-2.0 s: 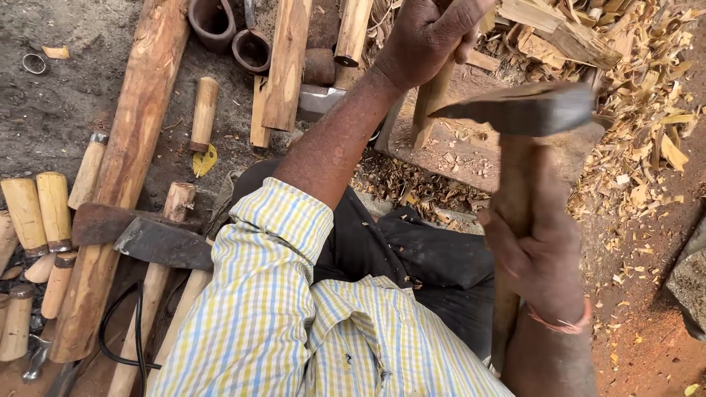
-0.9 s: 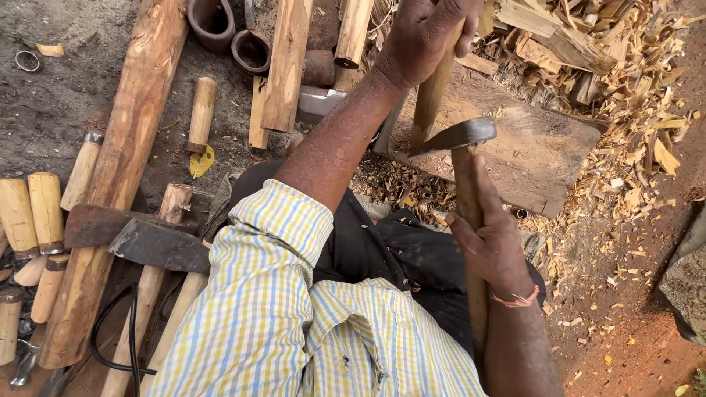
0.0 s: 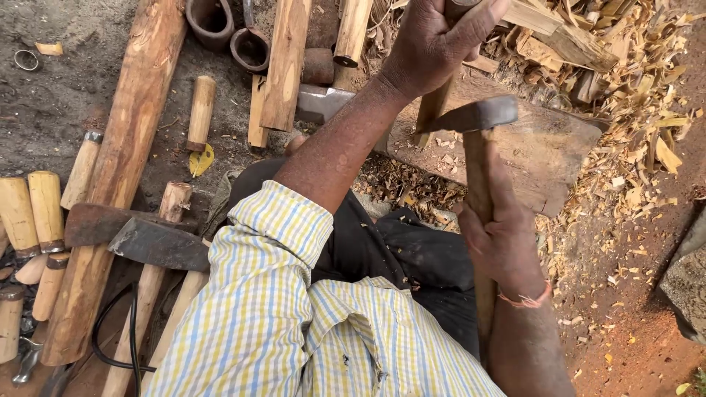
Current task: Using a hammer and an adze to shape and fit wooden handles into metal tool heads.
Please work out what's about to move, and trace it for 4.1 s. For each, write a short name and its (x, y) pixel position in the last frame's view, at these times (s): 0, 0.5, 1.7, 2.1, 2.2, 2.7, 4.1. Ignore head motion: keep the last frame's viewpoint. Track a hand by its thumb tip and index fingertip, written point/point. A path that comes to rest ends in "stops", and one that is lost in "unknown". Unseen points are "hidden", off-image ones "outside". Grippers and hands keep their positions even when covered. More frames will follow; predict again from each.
adze with long wooden handle: (480, 190) (466, 193) (517, 189) (469, 207) (470, 206) (490, 189) (535, 188)
short tapered wooden handle: (438, 90) (434, 89) (434, 81) (440, 74) (443, 79) (439, 83) (430, 81)
left hand: (487, 17)/(477, 32) (488, 16)/(471, 39) (466, 5)/(461, 31) outside/(473, 13) outside/(482, 12) outside/(483, 22) outside/(472, 26)
right hand: (471, 211)/(509, 146) (458, 211)/(490, 153) (486, 211)/(536, 150) (454, 225)/(483, 170) (453, 226)/(482, 170) (469, 223)/(513, 158) (495, 217)/(560, 159)

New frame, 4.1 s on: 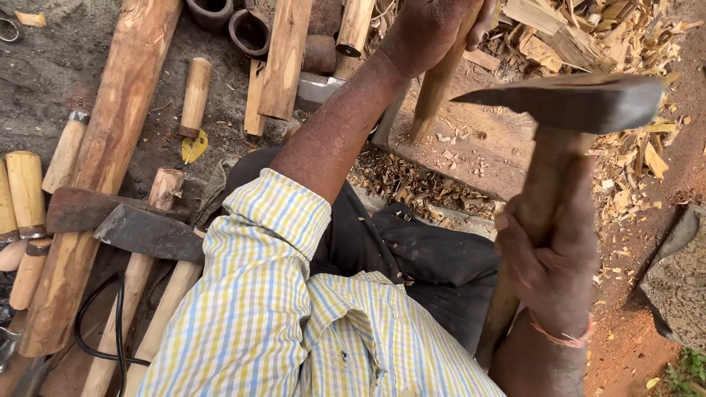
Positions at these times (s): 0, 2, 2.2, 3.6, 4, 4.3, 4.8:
adze with long wooden handle: (545, 187) (469, 189) (504, 184) (509, 178) (467, 193) (544, 185) (501, 189)
short tapered wooden handle: (440, 73) (438, 87) (438, 72) (451, 77) (445, 73) (441, 69) (439, 80)
left hand: outside/(486, 17) outside/(466, 8) outside outside/(503, 10) outside/(500, 9) outside/(483, 9) outside
right hand: (501, 215)/(573, 160) (462, 207)/(500, 151) (476, 212)/(521, 156) (481, 211)/(531, 140) (451, 217)/(481, 153) (496, 210)/(570, 146) (473, 212)/(521, 153)

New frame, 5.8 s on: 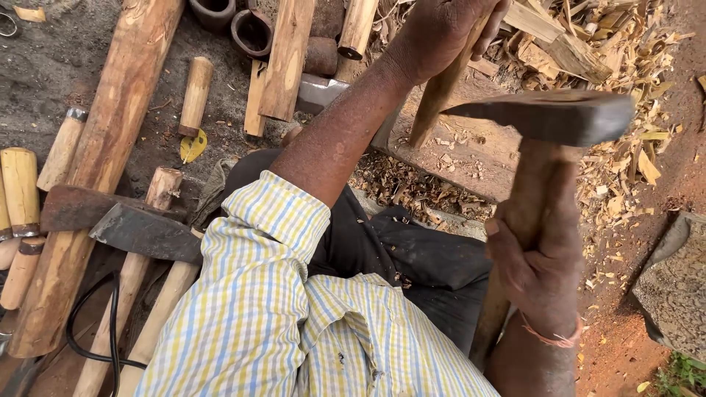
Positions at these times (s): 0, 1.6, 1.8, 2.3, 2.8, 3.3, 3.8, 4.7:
adze with long wooden handle: (532, 193) (481, 202) (555, 204) (520, 197) (531, 193) (518, 200) (487, 202) (469, 201)
left hand: outside/(495, 22) outside/(483, 8) outside/(495, 25) outside/(499, 23) outside/(490, 22) outside/(477, 22) outside/(496, 15) outside/(492, 29)
right hand: (489, 221)/(559, 164) (459, 221)/(499, 164) (511, 233)/(593, 179) (480, 225)/(532, 166) (488, 219)/(546, 163) (483, 219)/(541, 165) (469, 220)/(511, 158) (455, 219)/(494, 159)

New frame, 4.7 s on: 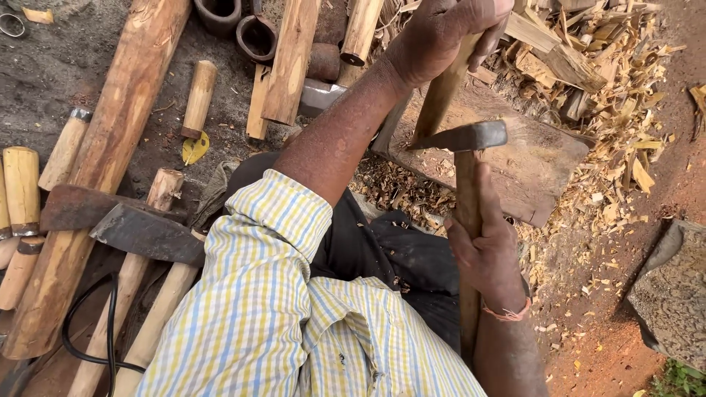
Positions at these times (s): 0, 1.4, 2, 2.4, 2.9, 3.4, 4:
adze with long wooden handle: (469, 204) (456, 203) (521, 195) (489, 197) (483, 198) (489, 193) (517, 207)
left hand: (499, 10)/(491, 38) outside/(481, 25) outside/(478, 31) (476, 4)/(469, 45) outside/(475, 39) outside/(477, 33) outside/(481, 28)
right hand: (455, 223)/(493, 163) (450, 222)/(482, 165) (492, 224)/(554, 165) (469, 222)/(510, 160) (464, 217)/(503, 156) (471, 220)/(511, 160) (482, 229)/(533, 172)

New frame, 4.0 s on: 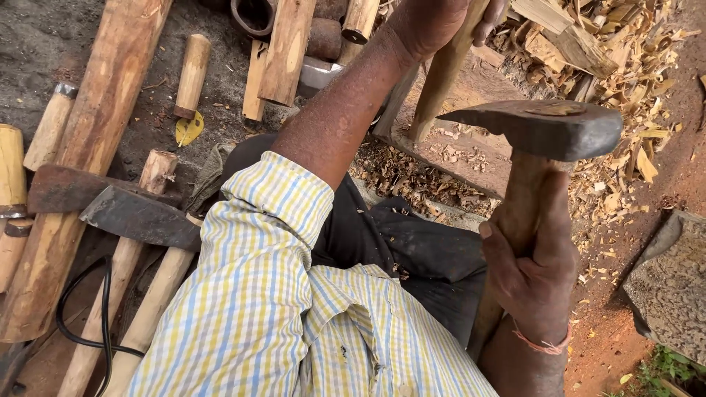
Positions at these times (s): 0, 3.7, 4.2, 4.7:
adze with long wooden handle: (523, 204) (474, 194) (469, 203) (491, 205)
right hand: (485, 225)/(542, 168) (466, 213)/(511, 159) (453, 216)/(490, 161) (464, 215)/(503, 161)

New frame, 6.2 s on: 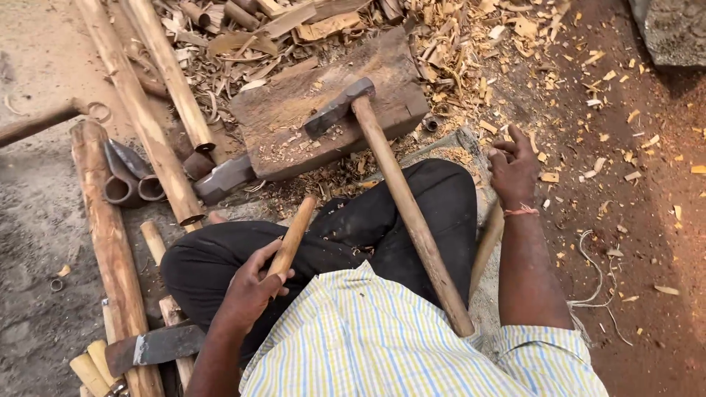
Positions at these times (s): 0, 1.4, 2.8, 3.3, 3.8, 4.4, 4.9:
short tapered wooden handle: (289, 245) (291, 186) (283, 186) (286, 179) (304, 182) (306, 185) (309, 162)
small metal ferrule ring: (430, 125) hidden hidden (334, 183) (321, 178) (327, 179) (346, 155)
left hand: (282, 275)/(280, 243) (307, 183)/(294, 173) (291, 190)/(276, 178) (306, 185)/(290, 164) (322, 192)/(311, 163) (322, 190)/(310, 166) (327, 190)/(298, 151)
right hand: (494, 152)/(515, 125) (412, 130)/(402, 119) (369, 139)/(360, 135) (302, 220)/(286, 194) (308, 190)/(297, 164) (312, 190)/(299, 163) (332, 170)/(322, 151)

